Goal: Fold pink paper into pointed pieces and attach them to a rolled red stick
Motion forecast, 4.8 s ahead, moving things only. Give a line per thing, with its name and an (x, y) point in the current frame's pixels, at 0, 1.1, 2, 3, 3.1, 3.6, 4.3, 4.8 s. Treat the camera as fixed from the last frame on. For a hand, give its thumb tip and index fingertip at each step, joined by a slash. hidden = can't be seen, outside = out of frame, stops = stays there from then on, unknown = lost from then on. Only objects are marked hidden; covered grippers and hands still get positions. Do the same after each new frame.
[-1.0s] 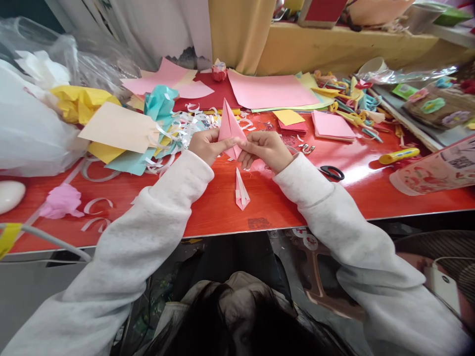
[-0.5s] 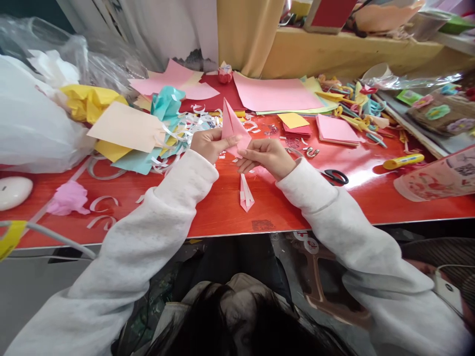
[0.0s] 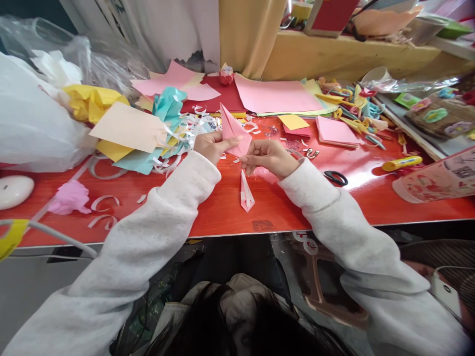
pink origami paper: (235, 133) (248, 148) (249, 153) (249, 160) (249, 159) (248, 159) (248, 160) (244, 159)
left hand: (244, 136)/(240, 142) (244, 144)/(246, 136) (241, 149)/(247, 142) (246, 148)/(245, 152) (247, 147)/(243, 152) (238, 139)/(234, 146) (243, 144)/(235, 152) (241, 144)/(234, 146)
right hand: (240, 160)/(248, 161) (253, 146)/(248, 140) (247, 148)/(245, 146) (244, 154)/(251, 164) (244, 153)/(250, 161) (244, 153)/(245, 159) (244, 155)/(247, 161) (242, 158)/(251, 166)

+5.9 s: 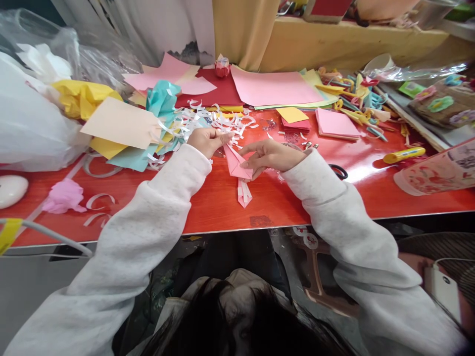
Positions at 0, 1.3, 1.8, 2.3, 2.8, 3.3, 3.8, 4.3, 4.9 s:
pink origami paper: (237, 162) (238, 162) (236, 161) (242, 139) (243, 139) (239, 142) (239, 145) (238, 150) (238, 150)
left hand: (238, 130)/(229, 143) (235, 136)/(233, 143) (246, 141)/(235, 148) (251, 144)/(243, 142) (244, 155)/(246, 139) (240, 147)/(243, 139) (232, 145)/(242, 135) (234, 145)/(241, 143) (237, 142)/(236, 141)
right hand: (240, 169)/(237, 164) (240, 169)/(247, 168) (236, 171)/(251, 169) (236, 153)/(250, 157) (242, 140)/(246, 145) (248, 141)/(247, 135) (248, 142)/(248, 139) (248, 144)/(243, 146) (241, 148)/(242, 155)

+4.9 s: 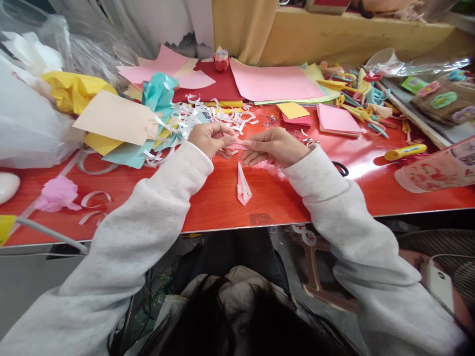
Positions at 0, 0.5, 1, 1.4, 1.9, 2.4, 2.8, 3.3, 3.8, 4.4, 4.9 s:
pink origami paper: (237, 146) (237, 148) (233, 150) (231, 152) (228, 151) (229, 152) (226, 147) (245, 151) (247, 153) (242, 163) (242, 151)
left hand: (237, 138)/(236, 137) (235, 140)/(236, 140) (232, 140)/(234, 141) (232, 142)/(233, 142) (230, 141)/(229, 141) (233, 141)/(235, 142) (231, 131)/(232, 139) (240, 149)/(239, 149) (245, 156)/(238, 157) (242, 143)/(236, 141) (240, 146)/(239, 134)
right hand: (241, 144)/(242, 151) (240, 145)/(240, 159) (235, 150)/(244, 165) (237, 162)/(238, 168) (240, 164)/(241, 169) (237, 163)/(234, 167) (238, 163)/(238, 168) (246, 128)/(252, 134) (236, 141)/(255, 149) (233, 158)/(245, 165) (239, 151)/(236, 156)

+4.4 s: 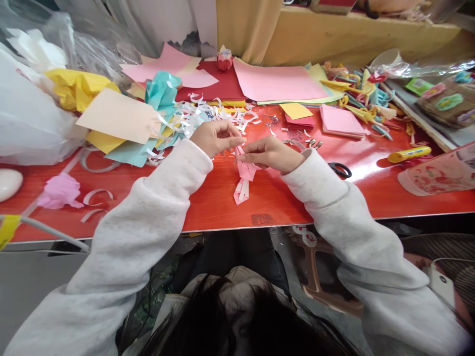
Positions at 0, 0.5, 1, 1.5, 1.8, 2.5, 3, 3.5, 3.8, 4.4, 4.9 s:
pink origami paper: (245, 163) (246, 151) (243, 151) (248, 126) (251, 126) (254, 122) (256, 121) (255, 121) (256, 120) (258, 116) (260, 113)
left hand: (245, 142)/(239, 140) (243, 146)/(242, 134) (244, 150)/(241, 144) (244, 140)/(237, 145) (254, 147)/(249, 151) (255, 156)/(254, 157) (255, 156)/(257, 158) (251, 155)/(254, 159) (259, 159)/(254, 160) (259, 159)/(252, 163) (260, 159)/(257, 165)
right hand: (236, 158)/(248, 165) (243, 150)/(239, 156) (240, 163)/(238, 161) (249, 130)/(249, 124) (250, 124)/(254, 136) (247, 129)/(255, 140) (248, 129)/(254, 139) (247, 132)/(254, 142) (247, 131)/(257, 142) (249, 129)/(255, 141) (251, 128)/(251, 137)

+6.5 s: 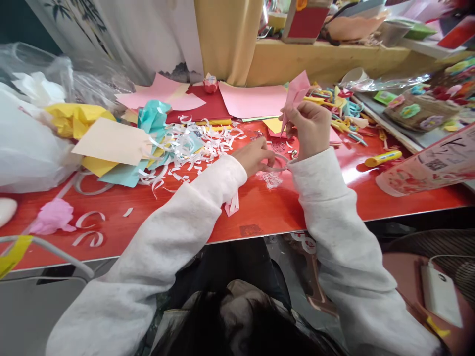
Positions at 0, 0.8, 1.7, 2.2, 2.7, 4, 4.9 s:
pink origami paper: (295, 95) (268, 114) (263, 113) (256, 111) (247, 121) hidden (242, 131)
white tape roll: (275, 162) (259, 146) (232, 140) (237, 157) (237, 157) (259, 159) (228, 169)
left hand: (268, 168)/(269, 168) (258, 135)/(259, 135) (233, 109)/(224, 96) (255, 133)/(250, 99) (252, 130)/(240, 97) (246, 134)/(242, 116) (251, 126)/(241, 137)
right hand: (283, 104)/(282, 117) (265, 117)/(266, 135) (258, 122)/(257, 134) (251, 127)/(250, 132) (246, 133)/(247, 139) unknown

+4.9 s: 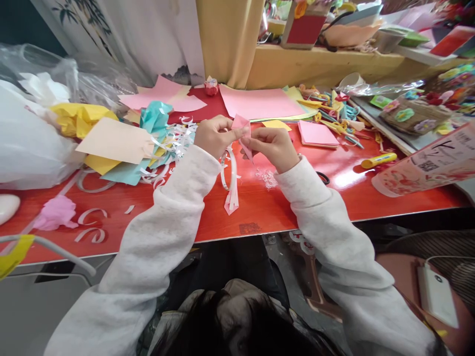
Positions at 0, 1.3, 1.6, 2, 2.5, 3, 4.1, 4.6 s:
pink origami paper: (242, 132) (241, 127) (241, 129) (248, 123) (258, 120) (268, 116) (251, 119) (248, 119)
white tape roll: (229, 168) (243, 158) (241, 159) (243, 149) (246, 157) (252, 149) (243, 155) (239, 167)
left hand: (250, 127)/(241, 137) (246, 135)/(234, 99) (241, 132)/(237, 107) (241, 123)/(235, 113) (247, 124)/(243, 110) (239, 117)/(233, 143) (249, 120)/(241, 114) (252, 125)/(238, 101)
right hand: (243, 138)/(244, 148) (243, 136)/(244, 145) (243, 138)/(242, 144) (247, 130)/(252, 143) unknown

